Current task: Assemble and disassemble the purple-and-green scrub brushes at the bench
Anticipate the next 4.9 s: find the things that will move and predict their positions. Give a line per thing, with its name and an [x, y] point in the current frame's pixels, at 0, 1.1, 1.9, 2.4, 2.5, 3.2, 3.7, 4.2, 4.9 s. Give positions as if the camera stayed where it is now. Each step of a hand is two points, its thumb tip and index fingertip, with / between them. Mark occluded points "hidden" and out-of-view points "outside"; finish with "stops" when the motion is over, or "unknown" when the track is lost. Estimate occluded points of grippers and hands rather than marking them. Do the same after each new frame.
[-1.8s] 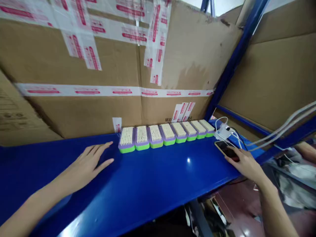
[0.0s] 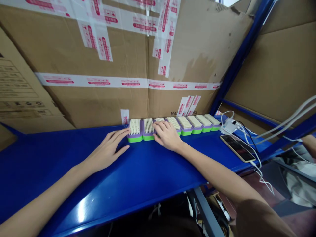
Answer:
purple-and-green scrub brush: [135, 130] [135, 130] [135, 130] [130, 137] [126, 139] [122, 136] [124, 135] [134, 145] [132, 141]
clear plastic brush cap: hidden hidden hidden hidden hidden [133, 133] [135, 133] [148, 145] [146, 144]
small white roller with green ends: hidden hidden hidden hidden hidden [131, 133] [135, 133] [148, 145] [145, 144]
left hand: [129, 145]/[131, 130] [127, 145]/[128, 137] [129, 147]/[133, 134] [125, 143]/[129, 131] [124, 142]/[127, 133] [112, 144]/[120, 130] [123, 145]/[120, 127] [129, 154]/[129, 139] [127, 152]/[128, 132]
right hand: [154, 134]/[151, 125] [150, 142]/[143, 132] [149, 141]/[144, 133] [150, 141]/[143, 131] [150, 141]/[144, 131] [151, 140]/[146, 130] [150, 140]/[145, 126] [145, 153]/[141, 131] [143, 151]/[136, 131]

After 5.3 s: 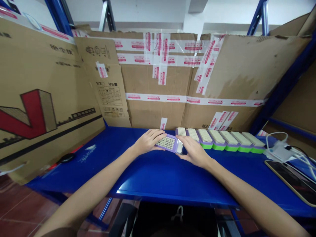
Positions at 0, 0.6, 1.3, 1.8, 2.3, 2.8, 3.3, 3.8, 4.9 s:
purple-and-green scrub brush: [167, 143] [169, 144] [173, 146] [170, 151] [168, 153] [169, 155] [169, 152] [170, 150] [167, 155]
clear plastic brush cap: [180, 146] [183, 147] [187, 147] [185, 153] [178, 156] [179, 158] [181, 155] [182, 154] [180, 157]
small white roller with green ends: [179, 146] [182, 147] [186, 146] [183, 152] [177, 156] [178, 157] [180, 155] [181, 153] [179, 157]
left hand: [164, 150]/[167, 136] [166, 152]/[168, 137] [169, 155]/[171, 138] [169, 158]/[170, 143] [169, 166]/[172, 142] [171, 166]/[174, 146] [170, 164]/[172, 146] [169, 161]/[173, 144] [169, 169]/[171, 143]
right hand: [177, 152]/[175, 134] [180, 153]/[176, 136] [185, 155]/[179, 138] [183, 159]/[178, 143] [173, 165]/[172, 146] [172, 164]/[173, 148] [173, 164]/[174, 147] [174, 161]/[174, 145] [178, 162]/[171, 148]

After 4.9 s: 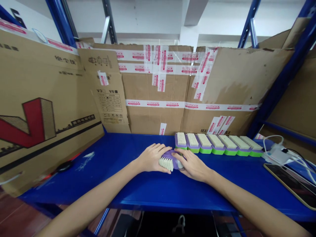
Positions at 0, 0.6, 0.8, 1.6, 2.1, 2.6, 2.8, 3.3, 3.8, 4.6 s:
purple-and-green scrub brush: [167, 161] [168, 161] [169, 162] [168, 158] [162, 151] [163, 146] [159, 146] [160, 145] stops
clear plastic brush cap: [180, 163] [182, 162] [184, 163] [183, 158] [190, 148] [190, 149] [186, 152] stops
small white roller with green ends: [179, 163] [181, 161] [183, 162] [181, 157] [171, 151] [171, 143] [164, 134] stops
left hand: [170, 175]/[171, 148] [170, 176]/[172, 151] [171, 177]/[173, 151] [168, 168]/[172, 148] [163, 162]/[164, 142] [163, 154]/[162, 138] [160, 145]/[158, 139] [161, 144]/[158, 139] [160, 145]/[156, 133] [163, 147]/[160, 136]
right hand: [178, 167]/[171, 153] [174, 167]/[183, 162] [176, 168]/[184, 163] [176, 162]/[183, 160] [183, 151]/[191, 152] [184, 154]/[185, 146] [184, 155]/[183, 149] [188, 153]/[185, 149] [188, 152]/[183, 149] [185, 152]/[181, 143]

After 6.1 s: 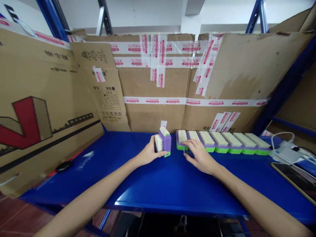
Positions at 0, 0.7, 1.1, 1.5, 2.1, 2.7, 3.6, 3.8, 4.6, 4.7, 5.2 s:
purple-and-green scrub brush: [163, 144] [168, 152] [170, 158] [171, 159] [164, 160] [168, 154] [169, 154] [169, 155] [158, 147] stops
small white roller with green ends: [164, 132] [173, 146] [180, 158] [183, 157] [178, 162] [179, 161] [180, 159] [180, 158] [184, 157] stops
left hand: [166, 152]/[160, 138] [171, 166]/[168, 141] [168, 165]/[170, 149] [174, 172]/[176, 152] [176, 174]/[173, 172] [175, 174]/[174, 174] [169, 162]/[171, 158] [168, 162]/[171, 156] [161, 150]/[165, 142] [162, 150]/[165, 143] [160, 145]/[165, 142]
right hand: [185, 153]/[180, 145] [180, 162]/[177, 146] [179, 165]/[178, 152] [178, 161]/[181, 157] [178, 166]/[176, 157] [179, 165]/[171, 161] [180, 164]/[177, 155] [181, 161]/[179, 155] [181, 160]/[181, 155] stops

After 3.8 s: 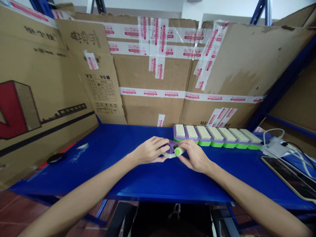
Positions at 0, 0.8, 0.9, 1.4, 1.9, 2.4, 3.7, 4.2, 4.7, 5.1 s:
purple-and-green scrub brush: [167, 148] [156, 141] [156, 140] [156, 141] [156, 142] [155, 141] [156, 142] [156, 142] [156, 141] [158, 142]
left hand: [166, 155]/[170, 149] [159, 143]/[163, 136] [160, 143]/[163, 136] [159, 139]/[163, 136] [157, 136]/[161, 136] [160, 143]/[162, 136] [161, 147]/[162, 136] [162, 150]/[162, 133] [162, 147]/[161, 133] [162, 144]/[161, 131]
right hand: [179, 154]/[178, 148] [179, 153]/[178, 148] [179, 153]/[178, 148] [181, 153]/[178, 149] [182, 150]/[182, 150] [183, 152]/[180, 147] [184, 146]/[182, 146] [182, 148]/[183, 146] [180, 150]/[179, 146] [179, 151]/[176, 144]

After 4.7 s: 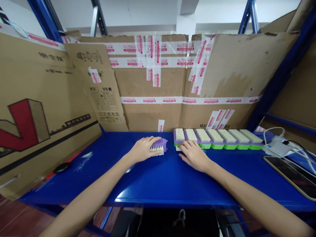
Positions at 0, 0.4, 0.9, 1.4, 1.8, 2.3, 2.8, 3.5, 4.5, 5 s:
purple-and-green scrub brush: [156, 146] [158, 147] [160, 147] [160, 148] [161, 148] [162, 148] [162, 146] [163, 142] [163, 143] [169, 152]
left hand: [162, 151]/[161, 138] [162, 149]/[161, 136] [161, 149]/[162, 136] [161, 147]/[163, 135] [165, 160]/[164, 135] [165, 155]/[167, 138] [166, 156]/[166, 137] [164, 151]/[164, 134] [159, 148]/[169, 139] [165, 157]/[172, 145]
right hand: [180, 153]/[179, 149] [179, 154]/[175, 148] [179, 155]/[174, 149] [178, 156]/[174, 150] [178, 156]/[174, 151] [176, 160]/[172, 156] [176, 160]/[171, 155] [178, 156]/[173, 148] [179, 148]/[178, 144] [174, 155]/[173, 149]

